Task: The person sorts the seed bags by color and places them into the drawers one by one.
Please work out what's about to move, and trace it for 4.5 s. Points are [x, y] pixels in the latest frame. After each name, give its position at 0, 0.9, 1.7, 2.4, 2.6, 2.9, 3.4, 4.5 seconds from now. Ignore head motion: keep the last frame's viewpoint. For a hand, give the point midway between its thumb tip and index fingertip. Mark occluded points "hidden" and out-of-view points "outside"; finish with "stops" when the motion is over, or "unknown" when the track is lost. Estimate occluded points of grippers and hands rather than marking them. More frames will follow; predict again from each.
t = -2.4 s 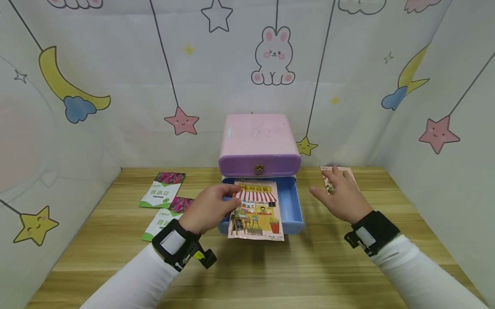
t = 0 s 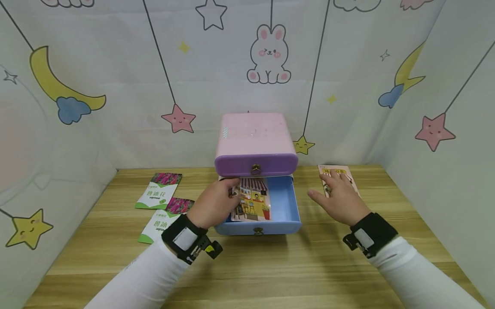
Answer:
left hand: [237, 185] [232, 187] [211, 181] [202, 181] [201, 182] [200, 184] [201, 187] [203, 190]

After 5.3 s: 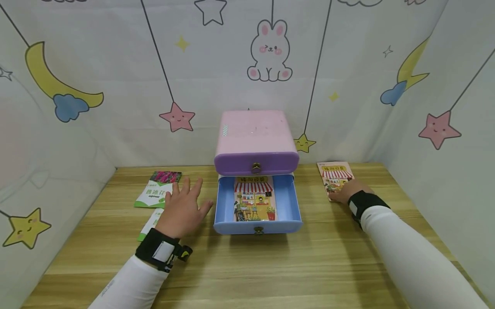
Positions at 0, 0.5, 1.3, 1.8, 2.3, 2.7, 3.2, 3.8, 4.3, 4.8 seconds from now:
pink seed packet with shop illustration: [336, 180] [336, 180] [337, 180] [338, 180] [338, 178] [338, 177] [338, 174] [343, 172] [347, 161] [342, 157]
right hand: [334, 195] [334, 196] [339, 192] [344, 188] [346, 187] [346, 185] [345, 180] [353, 179] [355, 177] [350, 174]

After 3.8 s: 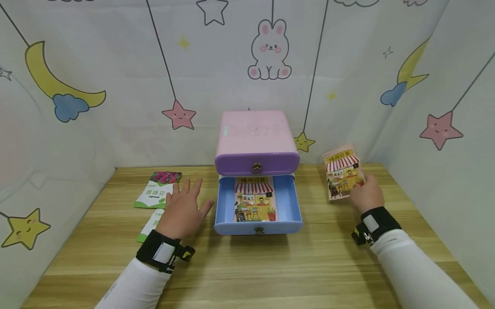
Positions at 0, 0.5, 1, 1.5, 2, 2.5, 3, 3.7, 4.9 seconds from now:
pink seed packet with shop illustration: [343, 173] [348, 161] [344, 157] [330, 156] [315, 160] [299, 164] [289, 168] [273, 178] [262, 188]
left hand: [204, 188] [201, 182] [200, 177] [203, 174] [209, 176] [217, 177] [226, 179] [236, 183] [241, 187]
right hand: [354, 179] [356, 178] [351, 174] [338, 175] [325, 177] [311, 182] [301, 186] [286, 196] [274, 202]

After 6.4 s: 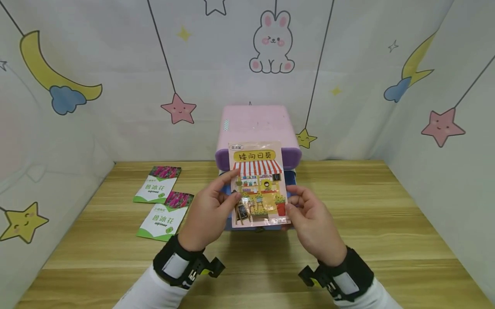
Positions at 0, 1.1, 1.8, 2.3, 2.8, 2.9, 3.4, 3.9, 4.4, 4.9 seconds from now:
pink seed packet with shop illustration: [259, 185] [253, 185] [250, 188] [250, 196] [248, 204] [248, 205] [248, 207] [250, 206] [251, 205] [251, 201]
left hand: [236, 181] [231, 178] [229, 181] [231, 188] [231, 194] [231, 194] [231, 194] [232, 193] [234, 193] [234, 188]
right hand: [281, 195] [303, 181] stops

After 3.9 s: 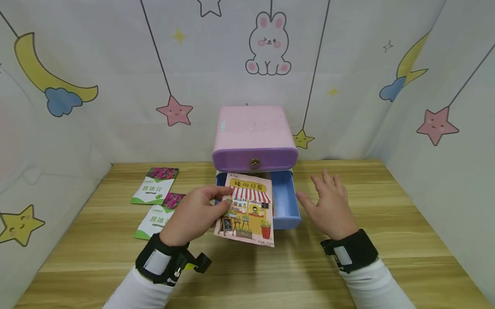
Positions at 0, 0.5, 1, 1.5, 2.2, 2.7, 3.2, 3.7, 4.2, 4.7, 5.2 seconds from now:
pink seed packet with shop illustration: [247, 209] [248, 207] [247, 203] [250, 198] [252, 192] stops
left hand: [229, 195] [230, 195] [230, 190] [232, 185] [232, 181] [232, 180] [232, 179] [233, 181] [234, 183] stops

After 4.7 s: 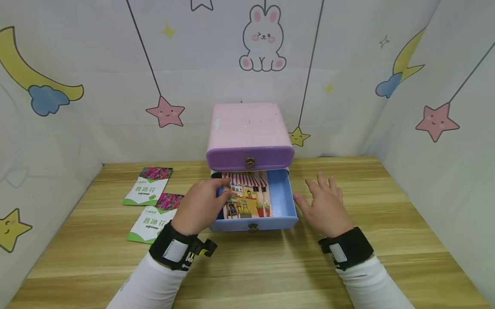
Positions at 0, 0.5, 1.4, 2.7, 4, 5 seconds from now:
left hand: [230, 186] [229, 186] [225, 182] [210, 157] [213, 151] [213, 152]

